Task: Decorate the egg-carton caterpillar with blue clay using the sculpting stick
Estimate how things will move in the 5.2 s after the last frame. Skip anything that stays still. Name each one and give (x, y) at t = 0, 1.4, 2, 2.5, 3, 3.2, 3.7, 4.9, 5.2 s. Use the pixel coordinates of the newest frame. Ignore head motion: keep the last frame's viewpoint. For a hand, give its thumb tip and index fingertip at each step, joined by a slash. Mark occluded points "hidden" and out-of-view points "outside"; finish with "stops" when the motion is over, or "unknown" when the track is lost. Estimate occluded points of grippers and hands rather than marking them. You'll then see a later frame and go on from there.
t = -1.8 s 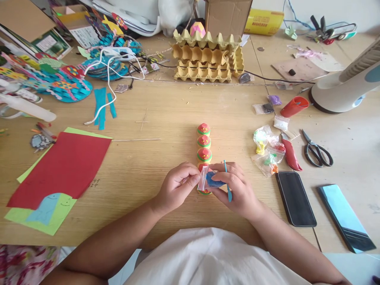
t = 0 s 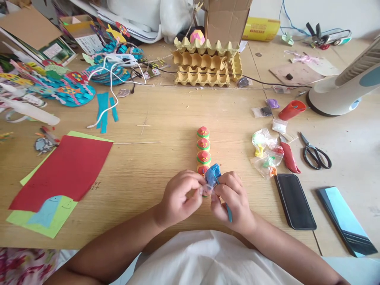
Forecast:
small plastic bag of blue clay: (212, 177) (211, 191) (216, 182) (234, 164) stops
light blue sculpting stick: (229, 211) (224, 181) (229, 166) (236, 159) (241, 154) (250, 159) (238, 168) (226, 197) (228, 196)
tiny strip of blue clay: hidden hidden hidden hidden (197, 173) (200, 173) hidden hidden (208, 189)
left hand: (203, 188)/(203, 195) (203, 188)/(207, 186) (195, 180)/(199, 178) (194, 171)/(196, 174) (195, 171)/(201, 175) (196, 172)/(201, 173) (194, 169)/(198, 170) (206, 185)/(213, 199) (204, 185)/(215, 191)
right hand: (214, 193)/(213, 201) (209, 196)/(209, 184) (210, 188)/(214, 169) (230, 165)/(229, 157) (231, 164)/(232, 153) (237, 160)/(234, 151) (228, 177)/(230, 148) (211, 193)/(206, 187) (214, 191)/(210, 190)

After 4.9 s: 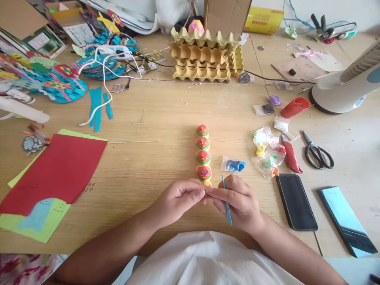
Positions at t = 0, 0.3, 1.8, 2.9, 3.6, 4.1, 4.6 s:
light blue sculpting stick: (227, 201) (229, 199) (234, 201) (237, 199) (235, 200) (236, 201) (234, 187)
left hand: (206, 188)/(213, 202) (204, 188)/(215, 193) (205, 191)/(211, 193) (206, 194)/(209, 195) (199, 192)/(210, 187) (199, 191)/(210, 187) (198, 180)/(205, 173)
right hand: (211, 196)/(206, 190) (214, 193)/(210, 193) (216, 192)/(212, 193) (214, 191)/(209, 203) (211, 198)/(211, 197) (217, 195)/(211, 199) (216, 181)/(213, 184)

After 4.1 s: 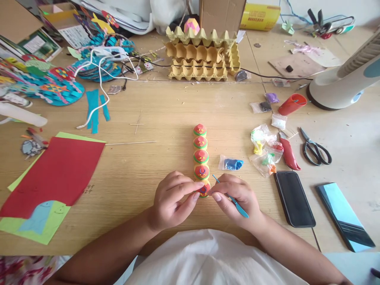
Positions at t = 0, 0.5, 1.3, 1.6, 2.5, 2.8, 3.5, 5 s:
light blue sculpting stick: (232, 199) (230, 185) (224, 193) (223, 192) (236, 175) (231, 174) (227, 170) (225, 170)
left hand: (196, 190)/(206, 186) (195, 180)/(201, 172) (202, 181)/(205, 179) (201, 180)/(204, 180) (197, 166)/(202, 170) (195, 167)/(203, 169) (197, 170)/(203, 168) (198, 177)/(204, 168)
right hand: (214, 194)/(207, 198) (213, 180)/(210, 183) (206, 185)/(201, 183) (205, 186)/(201, 182) (220, 162)/(214, 168) (215, 166)/(220, 167) (212, 166)/(215, 171) (210, 167)/(213, 171)

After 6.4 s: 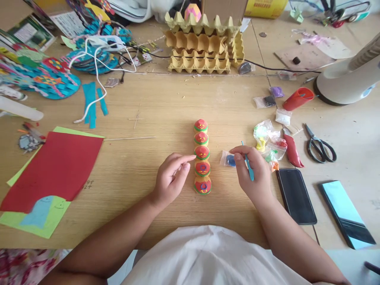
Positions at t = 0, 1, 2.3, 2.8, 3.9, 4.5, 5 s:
small plastic bag of blue clay: (229, 160) (226, 162) (210, 189) (208, 192) (212, 193) (213, 196) (212, 193)
light blue sculpting stick: (248, 162) (243, 174) (225, 195) (223, 199) (229, 192) stops
left hand: (188, 165)/(196, 157) (190, 165)/(195, 163) (204, 189)/(210, 180) (204, 190)/(205, 189) (206, 197)/(213, 188) (207, 196)/(212, 192) (204, 192)/(207, 191)
right hand: (236, 154)/(231, 155) (221, 168)/(225, 158) (204, 204)/(202, 168) (202, 207)/(197, 171) (217, 206)/(202, 170) (218, 209)/(201, 172) (211, 210)/(201, 182)

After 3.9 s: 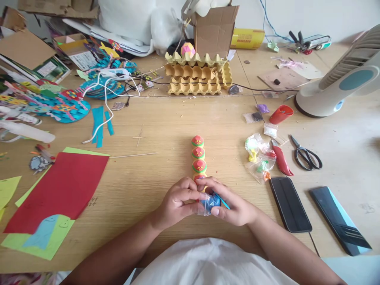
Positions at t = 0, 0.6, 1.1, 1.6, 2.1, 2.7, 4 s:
small plastic bag of blue clay: (209, 203) (209, 206) (208, 204) (217, 186) (226, 166) (221, 169) (208, 190)
light blue sculpting stick: (223, 202) (223, 203) (223, 203) (232, 193) (233, 168) (232, 176) (224, 195)
small lump of blue clay: hidden hidden hidden (193, 188) (186, 176) (188, 176) hidden
left hand: (203, 208)/(209, 199) (204, 207)/(209, 203) (202, 204)/(204, 202) (190, 186)/(193, 186) (186, 177)/(187, 171) (185, 175)/(190, 174) (200, 188)/(205, 185)
right hand: (213, 216)/(198, 182) (214, 218)/(198, 185) (208, 220)/(198, 194) (213, 191)/(210, 180) (222, 167)/(222, 158) (218, 170)/(216, 162) (205, 197)/(202, 183)

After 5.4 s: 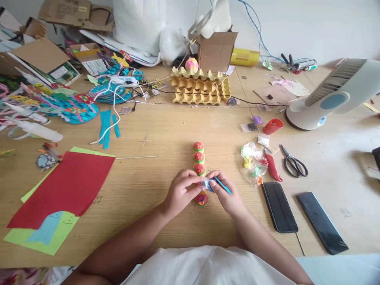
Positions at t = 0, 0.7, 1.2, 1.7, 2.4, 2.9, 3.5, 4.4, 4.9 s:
small plastic bag of blue clay: (208, 184) (209, 187) (210, 188) (211, 188) (210, 186) (211, 184) (208, 188) (226, 178) (229, 174)
light blue sculpting stick: (222, 185) (221, 187) (221, 189) (221, 190) (221, 189) (225, 189) (221, 191) (232, 176) (227, 197)
small lump of blue clay: hidden hidden hidden hidden (203, 185) (199, 177) (200, 183) (202, 177) (212, 192)
left hand: (204, 186)/(207, 180) (202, 186)/(205, 185) (203, 187)/(208, 185) (204, 189)/(206, 190) (199, 185)/(206, 183) (201, 191)/(201, 174) (202, 190)/(203, 180) (180, 172)/(203, 177) (183, 177)/(213, 194)
right hand: (211, 182)/(210, 180) (212, 191)/(208, 181) (209, 194)/(208, 183) (207, 192)/(207, 185) (208, 189)/(209, 182) (214, 187)/(211, 180) (211, 188)/(204, 185) (225, 171)/(224, 168) (211, 196)/(208, 187)

